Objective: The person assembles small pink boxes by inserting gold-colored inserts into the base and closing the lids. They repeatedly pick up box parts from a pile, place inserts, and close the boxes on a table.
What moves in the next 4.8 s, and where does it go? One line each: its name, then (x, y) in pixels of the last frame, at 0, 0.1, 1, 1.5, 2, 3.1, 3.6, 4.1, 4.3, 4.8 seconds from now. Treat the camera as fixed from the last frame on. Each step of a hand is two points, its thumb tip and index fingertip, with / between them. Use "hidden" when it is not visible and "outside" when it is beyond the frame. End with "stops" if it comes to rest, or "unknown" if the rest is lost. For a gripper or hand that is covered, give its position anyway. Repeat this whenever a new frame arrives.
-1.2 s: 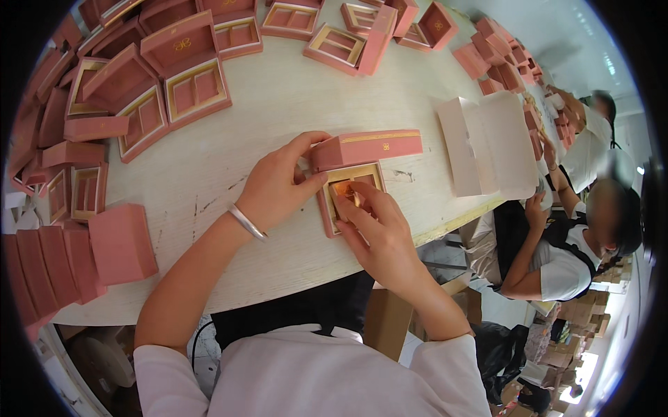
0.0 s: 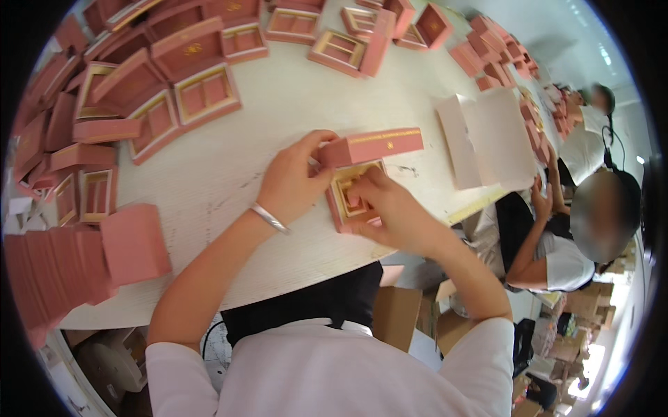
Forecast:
pink hinged box with gold logo: (360, 179) (355, 181) (291, 190) (291, 190) (291, 190) (291, 190) (291, 190) (302, 194) (304, 195) (307, 197)
gold rectangular insert: (349, 195) (283, 213) stops
gold rectangular insert: hidden hidden hidden hidden (490, 189) (356, 252) (327, 217) (316, 206) stops
white cardboard carton: (482, 141) (482, 141) (482, 139) (491, 163) (496, 165) stops
left hand: (324, 171)/(329, 138) (319, 169)/(324, 137) (203, 243)/(191, 212) (282, 261)/(287, 253) (333, 279)/(336, 246) (330, 255)/(349, 264) (266, 235)/(248, 214) (274, 204)/(262, 150) (274, 206)/(263, 150) (273, 203)/(264, 144)
right hand: (353, 227)/(358, 206) (351, 239)/(354, 215) (466, 153)/(465, 153) (466, 175)/(461, 167) (489, 204)/(503, 176) (372, 268)/(374, 204) (332, 242)/(326, 204) (326, 233)/(307, 208) (327, 230)/(313, 213) (332, 230)/(314, 202)

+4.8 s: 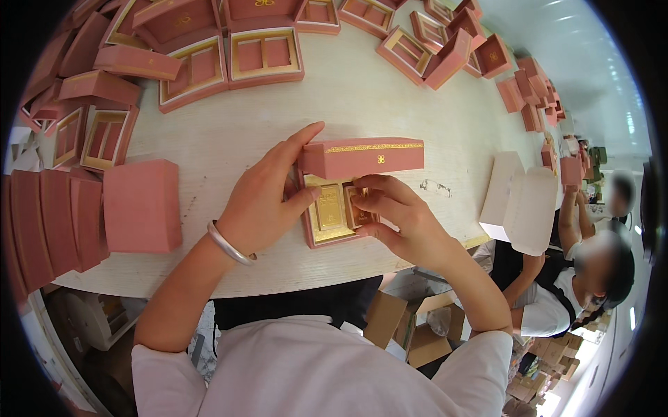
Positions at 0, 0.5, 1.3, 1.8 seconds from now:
pink hinged box with gold logo: (347, 193) (348, 195) (349, 198) (183, 259)
left hand: (311, 192)/(317, 127) (312, 194)/(317, 131) (320, 241)/(311, 149) (209, 306)/(236, 243)
right hand: (364, 232)/(356, 201) (359, 226)/(373, 213) (349, 262)/(347, 223) (293, 295)/(306, 257)

